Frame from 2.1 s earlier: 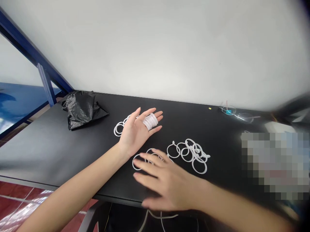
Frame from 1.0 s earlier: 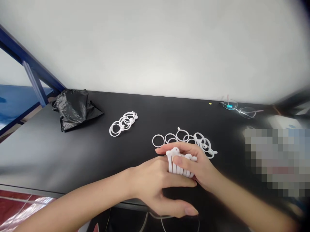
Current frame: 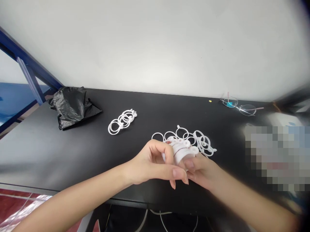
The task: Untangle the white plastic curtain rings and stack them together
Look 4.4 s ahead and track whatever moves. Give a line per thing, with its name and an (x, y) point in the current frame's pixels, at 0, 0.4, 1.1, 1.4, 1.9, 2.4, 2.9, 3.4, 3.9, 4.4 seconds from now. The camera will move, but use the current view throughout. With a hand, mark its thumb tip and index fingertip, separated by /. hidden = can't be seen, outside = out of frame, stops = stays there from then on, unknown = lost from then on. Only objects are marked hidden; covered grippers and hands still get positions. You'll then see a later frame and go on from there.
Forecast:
bunch of white curtain rings: (182, 152) (176, 146) (170, 145) (173, 146) (175, 147) (175, 150) (173, 155) (173, 157) (174, 158) (172, 161)
left hand: (185, 173)/(165, 172) (182, 159)/(178, 131) (175, 155)/(175, 136) (171, 151)/(177, 133) (169, 148)/(182, 132) (168, 150)/(183, 136) (171, 154)/(182, 138) (172, 153)/(178, 152) (178, 162)/(179, 148) (176, 156)/(182, 148)
right hand: (185, 166)/(175, 166) (177, 159)/(175, 157) (168, 155)/(171, 138) (169, 159)/(173, 142) (172, 168)/(171, 154) (173, 172)/(171, 152) (172, 158)/(168, 170) (168, 186)/(163, 172) (162, 168)/(161, 172) (169, 148)/(161, 174)

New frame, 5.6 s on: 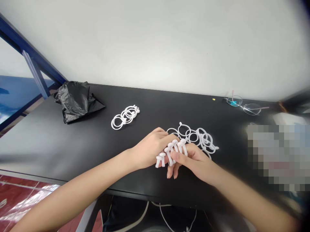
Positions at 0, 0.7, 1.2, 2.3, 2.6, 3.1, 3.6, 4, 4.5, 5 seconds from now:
bunch of white curtain rings: (171, 153) (174, 149) (174, 148) (172, 154) (172, 159) (170, 158) (170, 160) (168, 157) (169, 157) (171, 159)
left hand: (177, 153)/(176, 150) (176, 147)/(178, 147) (178, 154)/(175, 145) (176, 153)/(169, 159) (174, 161)/(171, 162) (175, 151)/(167, 157) (176, 164)/(168, 161) (173, 148)/(165, 155) (178, 156)/(169, 157) (179, 166)/(176, 163)
right hand: (170, 152)/(159, 166) (163, 173)/(167, 166) (163, 159)/(167, 169) (171, 157)/(158, 176) (171, 164)/(160, 184) (170, 161)/(168, 183) (172, 166)/(166, 190) (174, 157)/(171, 181) (168, 165)/(166, 178) (173, 169)/(167, 178)

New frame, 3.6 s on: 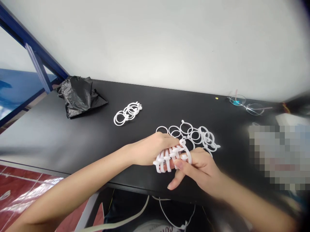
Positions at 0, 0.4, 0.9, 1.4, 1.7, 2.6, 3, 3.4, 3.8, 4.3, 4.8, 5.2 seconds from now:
bunch of white curtain rings: (172, 157) (171, 154) (172, 154) (173, 156) (174, 151) (175, 147) (174, 145) (178, 141) (181, 143) (180, 145) (192, 141) (198, 142)
left hand: (178, 161)/(170, 158) (175, 145)/(168, 152) (180, 152)/(171, 154) (181, 163)/(179, 159) (184, 154)/(172, 153) (175, 144)/(162, 147) (173, 147)/(167, 146) (172, 137)/(161, 144) (177, 141)/(164, 150) (176, 150)/(183, 137) (175, 137)/(167, 144) (178, 139)/(168, 144)
right hand: (174, 162)/(168, 185) (177, 153)/(173, 176) (171, 161)/(168, 173) (175, 165)/(170, 173) (174, 157)/(171, 165) (178, 150)/(173, 161) (166, 155)/(170, 159) (174, 146)/(175, 157) (179, 153)/(177, 164) (168, 163)/(165, 158) (178, 150)/(179, 160) (181, 148)/(182, 162)

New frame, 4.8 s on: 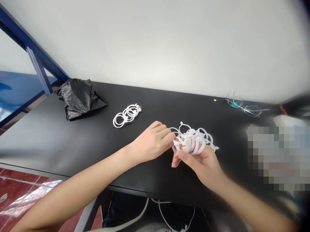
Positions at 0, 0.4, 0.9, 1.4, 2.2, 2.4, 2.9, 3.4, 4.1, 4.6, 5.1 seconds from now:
bunch of white curtain rings: (190, 143) (195, 144) (153, 99) (135, 110) (140, 109) (142, 108) (144, 109) (142, 109) stops
bunch of white curtain rings: (190, 131) (190, 131) (190, 131) (190, 131) (189, 135) (200, 137) (200, 137) (189, 137) (187, 132) (167, 141) (167, 133)
left hand: (173, 139)/(166, 145) (176, 140)/(166, 146) (184, 157)/(168, 157) (177, 140)/(165, 145) (154, 116)/(157, 118) (145, 108)/(149, 111) (164, 122)/(170, 122) (156, 124)/(156, 124) (174, 137)/(179, 139) (163, 135)/(171, 135) (174, 128)/(173, 123)
right hand: (176, 152)/(178, 162) (179, 149)/(180, 163) (151, 110)/(155, 115) (142, 115)/(143, 113) (179, 145)/(172, 135) (161, 156)/(156, 137) (168, 151)/(164, 153) (195, 135)/(192, 132) (193, 127)/(193, 129) (203, 134)/(197, 127) (195, 134)/(198, 132)

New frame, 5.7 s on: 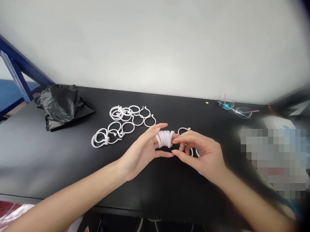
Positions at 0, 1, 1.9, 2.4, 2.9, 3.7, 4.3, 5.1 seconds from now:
bunch of white curtain rings: (165, 139) (163, 136) (165, 140) (180, 163) (174, 155) (172, 156) (176, 153) (177, 138)
left hand: (159, 127)/(169, 124) (155, 122)/(171, 124) (162, 129)/(178, 137) (193, 209)/(196, 188) (189, 189)/(197, 189) (180, 178)/(165, 152) (179, 165)/(171, 142) (171, 149)/(170, 139)
right hand: (175, 151)/(175, 144) (190, 133)/(188, 133) (187, 132)/(187, 141) (172, 159)/(164, 146) (191, 156)/(166, 134) (174, 177)/(165, 157) (169, 155)/(171, 153) (171, 144)/(176, 141)

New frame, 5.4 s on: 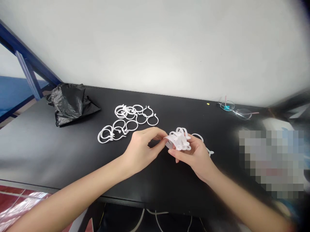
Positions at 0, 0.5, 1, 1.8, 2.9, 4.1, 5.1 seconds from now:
bunch of white curtain rings: (178, 140) (174, 148) (171, 153) (170, 153) (163, 150) stops
left hand: (166, 138)/(168, 140) (164, 147)/(176, 136) (170, 154)/(183, 140) (175, 154)/(183, 140) (173, 148)/(178, 143) (179, 158)/(185, 144) (172, 159)/(180, 145)
right hand: (168, 154)/(173, 145) (164, 164)/(170, 163) (172, 156)/(168, 164) (170, 153)/(168, 164) (178, 135)/(170, 146) (159, 173)/(161, 166) (159, 173)/(159, 163)

